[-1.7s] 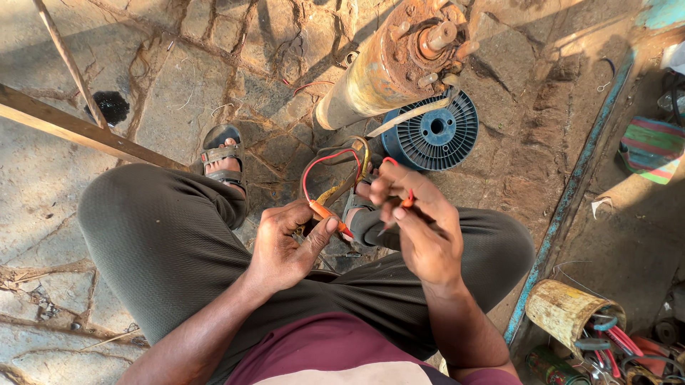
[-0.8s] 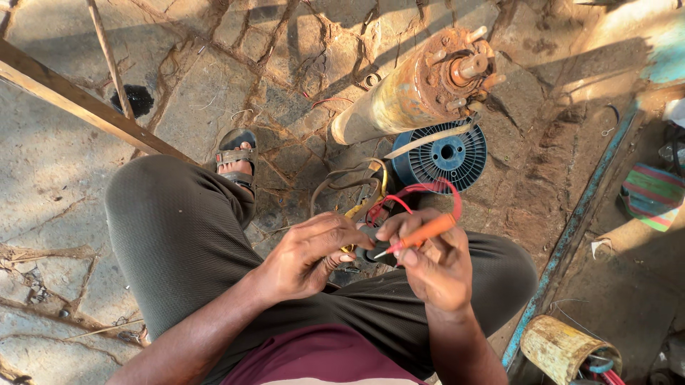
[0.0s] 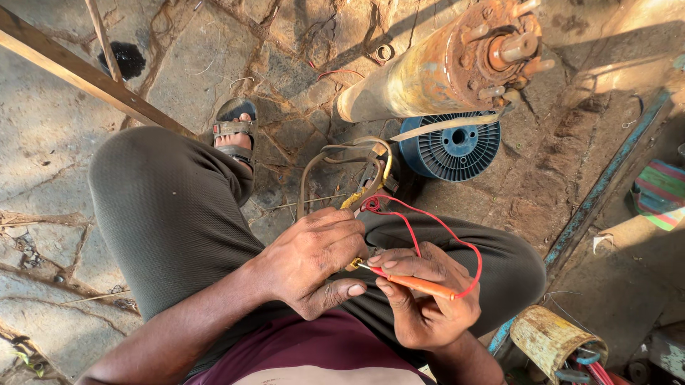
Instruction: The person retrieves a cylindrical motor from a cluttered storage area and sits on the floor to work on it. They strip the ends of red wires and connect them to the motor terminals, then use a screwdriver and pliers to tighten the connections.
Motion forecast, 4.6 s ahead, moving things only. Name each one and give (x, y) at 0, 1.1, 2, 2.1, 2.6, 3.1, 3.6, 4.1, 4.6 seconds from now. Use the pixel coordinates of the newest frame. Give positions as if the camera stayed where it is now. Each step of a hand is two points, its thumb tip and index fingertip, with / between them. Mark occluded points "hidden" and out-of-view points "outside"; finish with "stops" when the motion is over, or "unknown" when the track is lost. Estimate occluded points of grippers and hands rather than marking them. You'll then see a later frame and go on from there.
orange test probes with red wire: (421, 284) (418, 261) (401, 295) (403, 285) (408, 286) (407, 286) (384, 290) (397, 252) (439, 231)
flat grey motor cable with yellow tape: (369, 184) (374, 184) (369, 174) (369, 174) (372, 172) (373, 169) (371, 170) (380, 161) (394, 182)
left hand: (363, 296)/(360, 256) (358, 285)/(358, 257) (352, 282)/(356, 252) (354, 280)/(357, 247) (356, 263)/(363, 243) (365, 303)/(365, 244) (373, 338)/(357, 241) (351, 256)/(359, 231) (379, 254)/(384, 240)
right hand: (378, 272)/(392, 266) (378, 263)/(383, 255) (364, 258)/(375, 253) (362, 256)/(375, 250) (364, 268)/(379, 254) (365, 261)/(379, 251) (351, 258)/(364, 251) (368, 244)/(371, 237) (407, 235)/(388, 223)

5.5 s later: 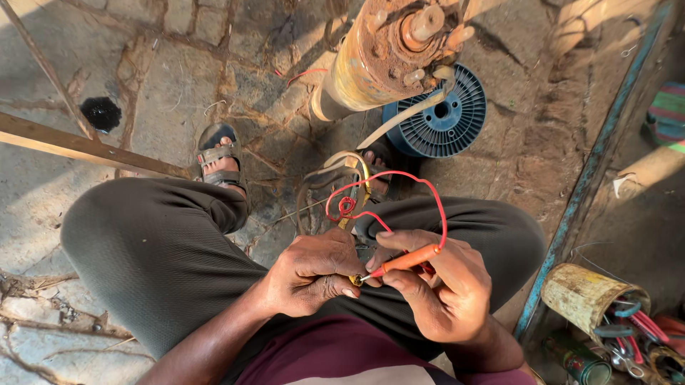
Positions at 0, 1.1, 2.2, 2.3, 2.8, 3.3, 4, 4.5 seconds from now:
orange test probes with red wire: (410, 259) (407, 266) (396, 230) (396, 230) (324, 218) (321, 227) (464, 253) (459, 300)
flat grey motor cable with yellow tape: (355, 187) (341, 175) (343, 179) (344, 179) (346, 180) (352, 183) stops
left hand: (356, 298)/(363, 279) (347, 272)/(353, 256) (347, 275)/(356, 260) (348, 275)/(355, 262) (352, 275)/(360, 265) (355, 286)/(358, 280) (362, 278)/(372, 262) (364, 278)/(371, 262)
right hand: (386, 270)/(388, 237) (372, 264)/(378, 257) (412, 262)/(408, 215) (423, 251)/(414, 223) (366, 241)/(354, 233) (349, 248)/(343, 237) (465, 262)/(450, 272) (466, 301)/(448, 306)

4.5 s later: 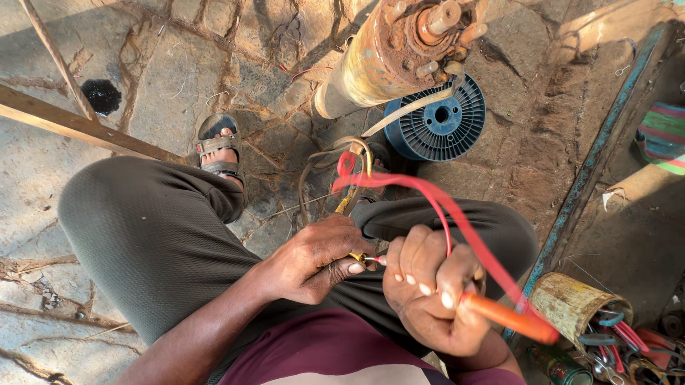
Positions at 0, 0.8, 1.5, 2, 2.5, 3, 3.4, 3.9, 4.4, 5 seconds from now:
orange test probes with red wire: (460, 294) (459, 300) (443, 309) (437, 237) (444, 241) (418, 264) (416, 267) (403, 269) (404, 272) (402, 279)
flat grey motor cable with yellow tape: (360, 176) (356, 173) (351, 167) (348, 165) (356, 170) stops
left hand: (364, 272)/(373, 256) (363, 274)/(369, 262) (365, 272)/(363, 252) (360, 266)/(357, 254) (362, 271)/(358, 262) (365, 274)/(362, 265) (371, 274)/(367, 264) stops
right hand: (468, 295)/(449, 300) (477, 304)/(451, 309) (454, 315)/(427, 318) (503, 225)/(480, 230) (553, 239)/(611, 219) (427, 268)/(418, 244) (398, 274)/(394, 259) (393, 268)/(426, 266) (394, 272)/(430, 264) (395, 282)/(421, 292)

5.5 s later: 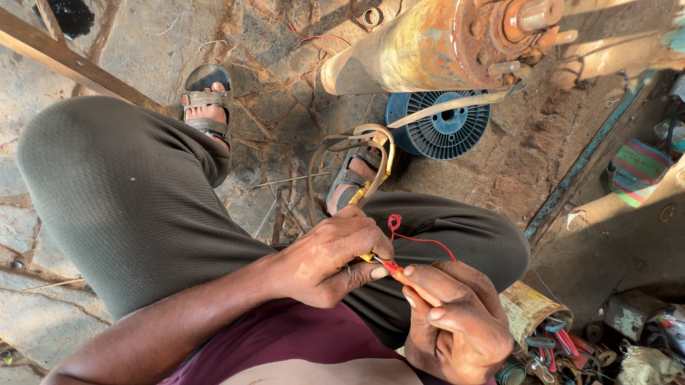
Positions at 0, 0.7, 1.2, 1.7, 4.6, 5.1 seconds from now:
flat grey motor cable with yellow tape: (381, 165) (381, 165) (382, 166) (382, 165) (390, 113) (390, 113)
right hand: (405, 284)/(436, 307) (409, 286)/(444, 310) (406, 284)/(441, 301) (402, 277)/(439, 305) outside outside

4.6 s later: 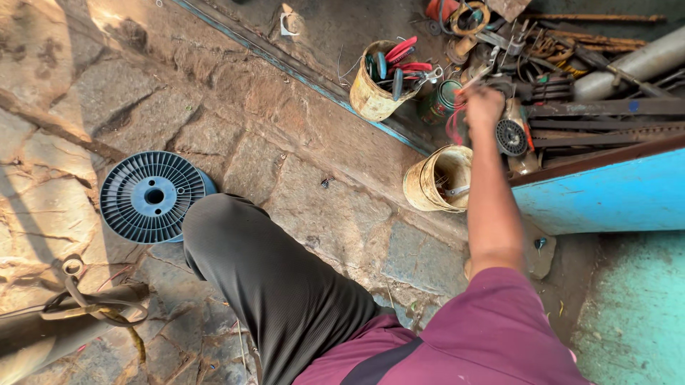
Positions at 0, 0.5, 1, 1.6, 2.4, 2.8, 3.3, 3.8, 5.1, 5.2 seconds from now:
flat grey motor cable with yellow tape: (105, 310) (105, 310) (105, 310) (105, 310) (105, 310) (105, 310) (105, 310) (105, 310) (107, 294) (95, 284)
right hand: (471, 73)/(462, 78) (464, 87)/(468, 91) unknown

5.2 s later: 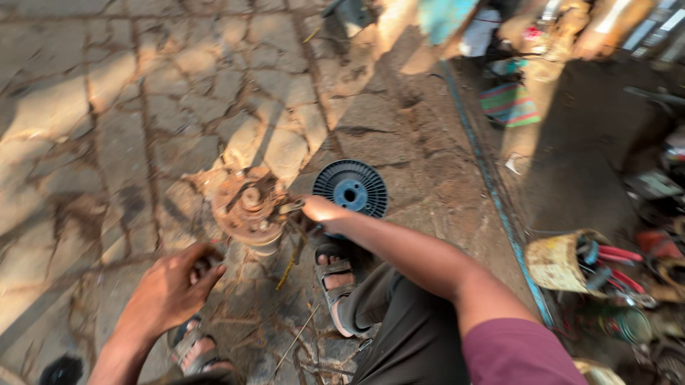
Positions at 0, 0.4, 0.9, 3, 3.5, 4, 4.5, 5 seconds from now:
flat grey motor cable with yellow tape: (301, 227) (334, 130) (459, 109) (268, 246) stops
rusty cylindrical motor: (253, 212) (253, 212) (253, 212) (253, 212) (234, 204) (241, 193) (238, 194) (232, 217)
left hand: (226, 268)/(218, 259) (219, 270)/(213, 258) (246, 265)/(240, 255) (71, 267)/(54, 249) outside (72, 346)/(50, 363) (157, 237)/(126, 251) (158, 228)/(181, 196)
right hand: (290, 206)/(279, 206) (342, 112)/(335, 111) (412, 118)/(447, 94) unknown

